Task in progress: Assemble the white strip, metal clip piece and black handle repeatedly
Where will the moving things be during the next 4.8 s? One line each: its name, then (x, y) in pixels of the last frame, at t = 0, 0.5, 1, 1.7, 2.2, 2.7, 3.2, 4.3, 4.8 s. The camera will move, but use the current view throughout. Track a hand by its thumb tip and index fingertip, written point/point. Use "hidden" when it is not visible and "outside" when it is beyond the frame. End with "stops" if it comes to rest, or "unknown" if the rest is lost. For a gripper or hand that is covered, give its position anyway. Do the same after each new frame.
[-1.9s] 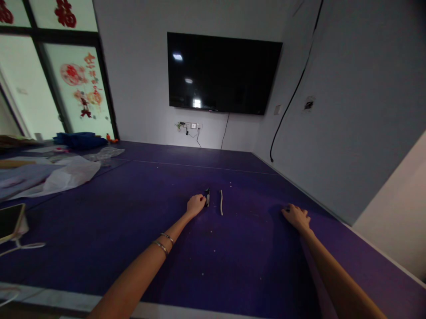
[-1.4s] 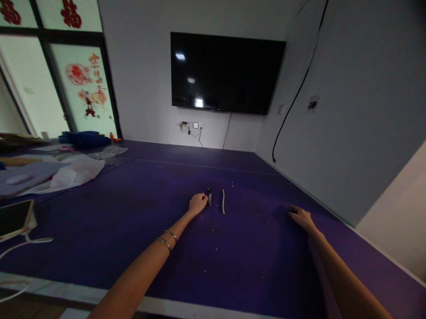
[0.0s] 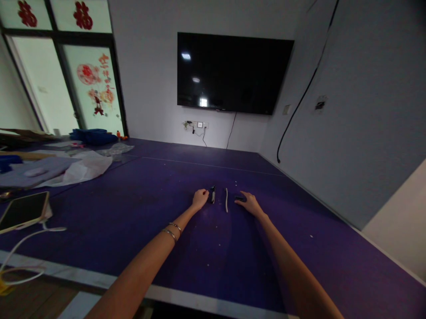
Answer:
left hand: (207, 191)/(208, 197) (196, 194)/(197, 190) (197, 195)/(197, 191) (201, 191)/(200, 191) (218, 194)/(213, 192) unknown
right hand: (236, 201)/(240, 192) (254, 204)/(252, 200) (255, 204)/(253, 200) (255, 205)/(252, 200) (255, 204)/(253, 200) (254, 204)/(253, 200) (255, 204)/(253, 200) (254, 204)/(253, 200) (256, 199)/(253, 195)

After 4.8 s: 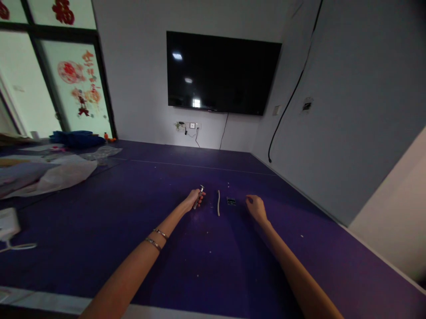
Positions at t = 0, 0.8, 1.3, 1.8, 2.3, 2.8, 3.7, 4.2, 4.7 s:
white strip: (218, 203) (221, 196) (230, 178) (224, 187) (225, 185) (225, 186) (225, 185) (226, 187) (228, 187)
black handle with metal head: (199, 196) (209, 193) (211, 191) (211, 192) (213, 191) stops
left hand: (201, 190)/(205, 194) (213, 193)/(211, 191) (215, 194)/(212, 191) (216, 195)/(213, 192) (216, 195)/(214, 192) stops
right hand: (249, 200)/(245, 196) (223, 201)/(221, 202) (241, 185)/(236, 183) (236, 188)/(233, 187) (237, 187)/(234, 187) (238, 188)/(234, 187) (237, 187)/(234, 187) (238, 188)/(235, 188) (240, 189)/(237, 188)

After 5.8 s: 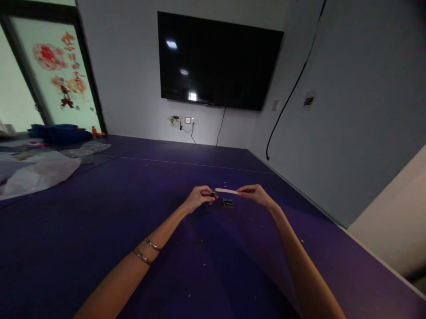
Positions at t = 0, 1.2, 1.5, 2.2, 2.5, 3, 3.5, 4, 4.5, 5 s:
white strip: (227, 191) (223, 191) (222, 192) (224, 189) (230, 176) (232, 185) (224, 195) (223, 198) stops
left hand: (215, 200)/(213, 196) (216, 201)/(212, 197) (216, 202)/(213, 198) (216, 202)/(213, 197) (216, 198)/(213, 194) (209, 187)/(212, 190) (211, 190)/(212, 190) stops
right hand: (239, 195)/(236, 193) (237, 193)/(234, 191) (236, 192)/(233, 191) (238, 192)/(234, 190) (242, 183)/(238, 178) (234, 194)/(231, 188) (225, 206)/(223, 200) (225, 210)/(222, 200) (224, 210)/(221, 201) (223, 213)/(221, 203)

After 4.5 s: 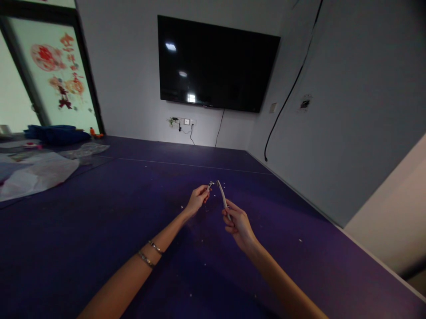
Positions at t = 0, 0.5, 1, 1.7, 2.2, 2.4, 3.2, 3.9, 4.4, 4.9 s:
white strip: (224, 198) (223, 200) (222, 202) (221, 203) (218, 206) (221, 202) (223, 200) (222, 201) (241, 174) (223, 188)
left hand: (210, 190)/(212, 191) (211, 191)/(213, 191) (212, 191)/(212, 191) (215, 195)/(214, 193) (216, 195)/(214, 194) (216, 196)/(215, 194) (217, 197)/(215, 194) (215, 193)/(215, 191) (214, 190)/(213, 191) (215, 192)/(211, 201)
right hand: (224, 210)/(221, 201) (224, 213)/(221, 203) (223, 215)/(221, 204) (221, 216)/(219, 205) (218, 218)/(218, 207) (218, 215)/(217, 205) (219, 214)/(219, 202) (221, 213)/(221, 202) (245, 178)/(240, 193) (232, 189)/(231, 202)

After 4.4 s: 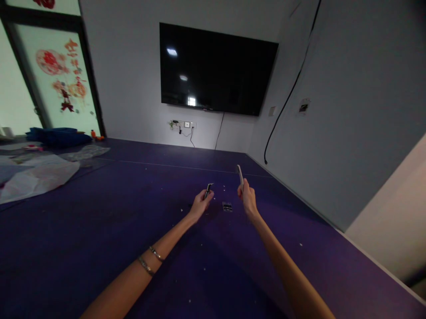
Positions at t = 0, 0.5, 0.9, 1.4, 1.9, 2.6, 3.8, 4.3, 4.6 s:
white strip: (241, 177) (223, 190) (224, 191) (227, 194) (225, 193) (225, 195) (214, 198) (217, 197) (214, 200)
left hand: (213, 193)/(213, 194) (215, 195)/(211, 204) (216, 196)/(212, 204) (217, 196)/(212, 205) (216, 196)/(212, 207) (215, 196)/(212, 207) (213, 193)/(209, 200) (215, 196)/(213, 202) (215, 196)/(213, 202)
right hand: (245, 181)/(240, 196) (231, 192)/(231, 205) (233, 193)/(233, 206) (234, 194)/(234, 207) (232, 195)/(232, 208) (233, 196)/(232, 208) (213, 205)/(214, 213) stops

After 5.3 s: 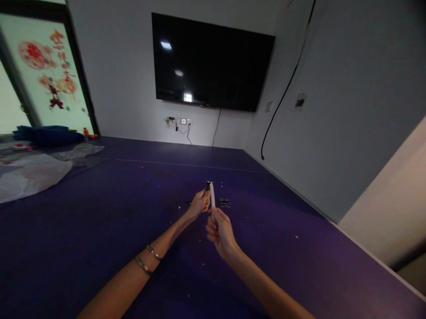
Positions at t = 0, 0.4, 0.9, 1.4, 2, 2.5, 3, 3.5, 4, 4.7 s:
white strip: (212, 198) (215, 198) (227, 169) (218, 188) (220, 189) (221, 187) (219, 185) (215, 194) stops
black handle with metal head: (206, 189) (208, 189) (206, 186) (205, 191) (206, 191) (206, 189) (204, 193) (209, 204) stops
left hand: (213, 191)/(209, 198) (213, 192)/(209, 198) (211, 189)/(212, 190) (211, 192)/(213, 192) (211, 192)/(213, 193) (211, 190)/(213, 191) (208, 192)/(209, 195) (212, 203)/(214, 203) stops
right hand: (213, 207)/(214, 214) (216, 206)/(216, 212) (234, 179)/(230, 172) (231, 192)/(222, 188) (234, 192)/(226, 188) (235, 191)/(226, 187) (228, 191)/(223, 186) (223, 196)/(219, 194) stops

